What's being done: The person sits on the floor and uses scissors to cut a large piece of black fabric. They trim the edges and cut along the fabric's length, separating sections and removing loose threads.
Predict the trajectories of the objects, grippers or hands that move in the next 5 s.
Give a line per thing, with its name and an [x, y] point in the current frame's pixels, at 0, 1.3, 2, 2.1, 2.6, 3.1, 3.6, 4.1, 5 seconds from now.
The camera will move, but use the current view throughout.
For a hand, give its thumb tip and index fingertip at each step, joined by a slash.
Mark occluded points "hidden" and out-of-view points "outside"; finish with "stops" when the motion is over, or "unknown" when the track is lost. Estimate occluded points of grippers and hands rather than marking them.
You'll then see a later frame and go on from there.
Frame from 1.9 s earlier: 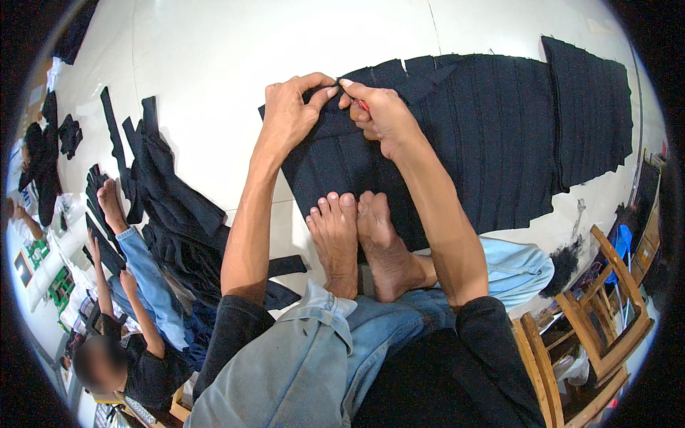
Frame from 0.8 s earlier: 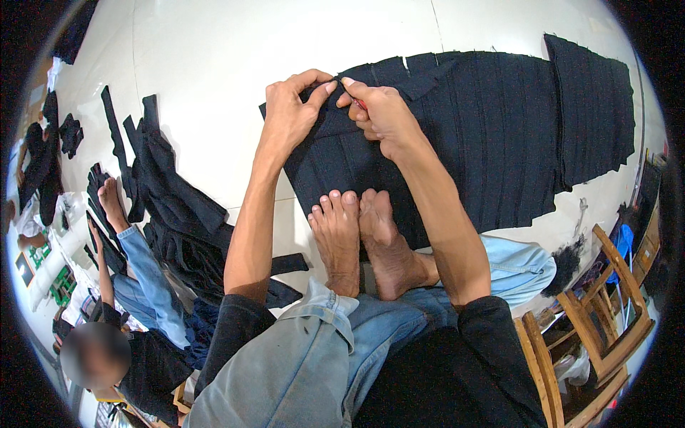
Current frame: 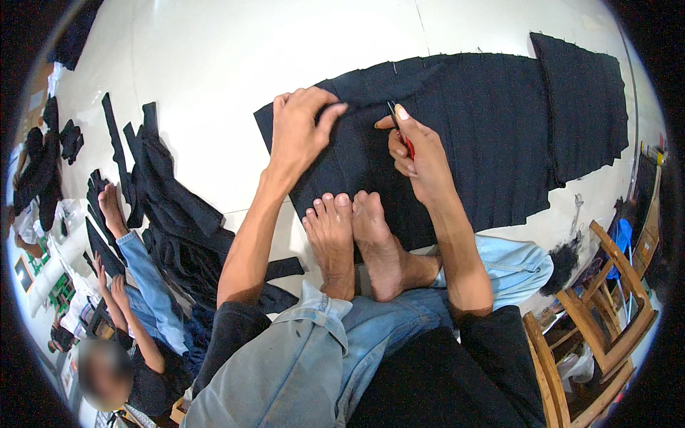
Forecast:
red-handled thread snips: [402, 134] [361, 97] [353, 117] [340, 118] [328, 108] [331, 100] [342, 112] [332, 102] [331, 101]
left hand: [342, 111]/[331, 105] [326, 95]/[329, 87] [309, 97]/[304, 99] [302, 98]/[299, 100] [301, 98]/[301, 98] [304, 99]/[304, 99] [308, 89]/[305, 89] [303, 76]/[296, 86] [306, 73]/[298, 86]
right hand: [402, 110]/[380, 130] [353, 75]/[346, 99] [348, 95]/[333, 122] [332, 97]/[320, 124] [323, 86]/[311, 114] [321, 77]/[315, 104] [340, 93]/[324, 116] [319, 103]/[338, 108] [316, 103]/[337, 105]

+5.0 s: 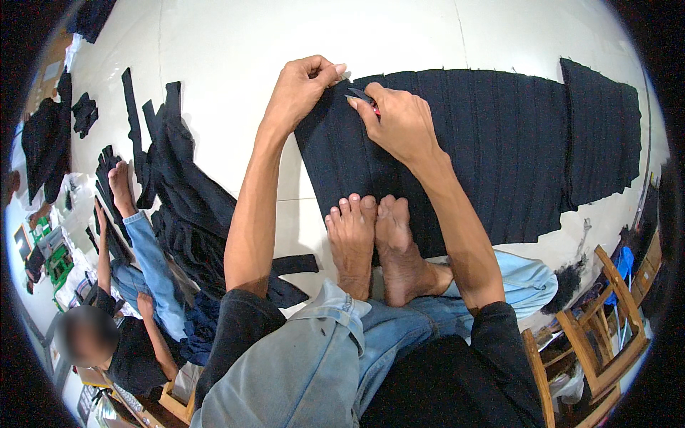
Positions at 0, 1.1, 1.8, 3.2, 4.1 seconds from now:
red-handled thread snips: [368, 102] [379, 90] [433, 135] [334, 118] [332, 111]
left hand: [345, 70]/[335, 83] [333, 58]/[328, 76] outside [313, 101]/[313, 102] [313, 99]/[314, 99]
right hand: [354, 102]/[373, 106] [362, 76]/[375, 86] [420, 133]/[428, 137] [336, 96]/[317, 123] [332, 88]/[320, 117]

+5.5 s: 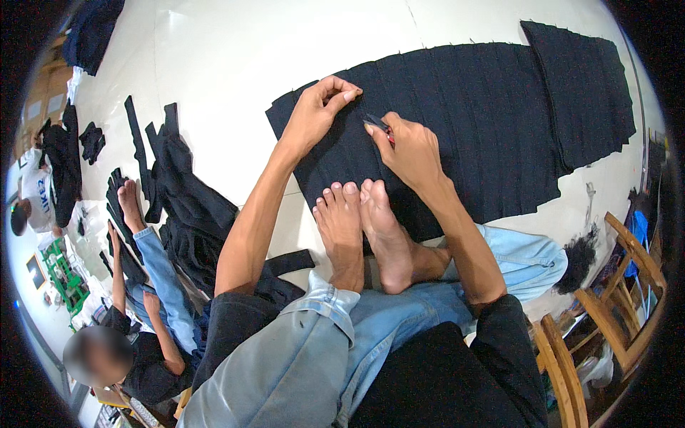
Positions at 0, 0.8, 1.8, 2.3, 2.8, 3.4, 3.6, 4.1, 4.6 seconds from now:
red-handled thread snips: [382, 127] [484, 118] [478, 159] [372, 92] [322, 96] [335, 110] [326, 110] stops
left hand: [352, 92]/[355, 95] [248, 51]/[246, 57] [328, 87]/[305, 59] [301, 104]/[291, 101] [295, 120]/[286, 103] [314, 99]/[305, 93] [309, 96]/[303, 95] stops
right hand: [372, 128]/[387, 131] [480, 109]/[467, 125] [463, 146]/[468, 156] [353, 88]/[364, 95] [321, 72]/[307, 100] [331, 87]/[319, 105] [321, 91]/[313, 111] stops

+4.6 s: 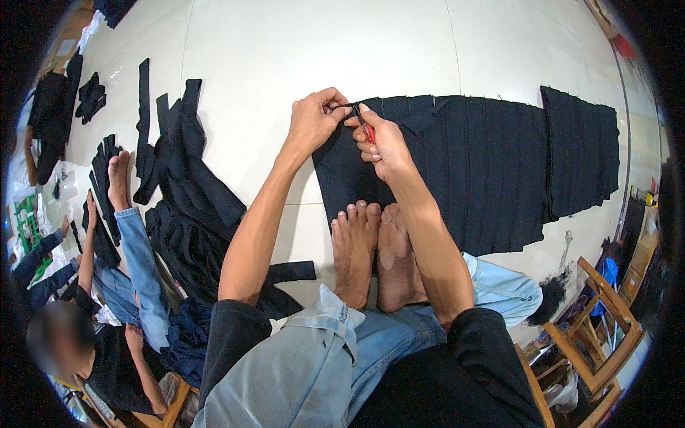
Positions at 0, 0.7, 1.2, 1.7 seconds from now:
red-handled thread snips: [365, 126] [368, 121] [343, 131] [340, 130]
left hand: [347, 110]/[343, 108] [348, 117]/[345, 110] [325, 116]/[322, 114] [321, 116]/[319, 114]
right hand: [364, 107]/[350, 124] [364, 102]/[352, 118] [342, 112]/[327, 131] [338, 112]/[324, 132]

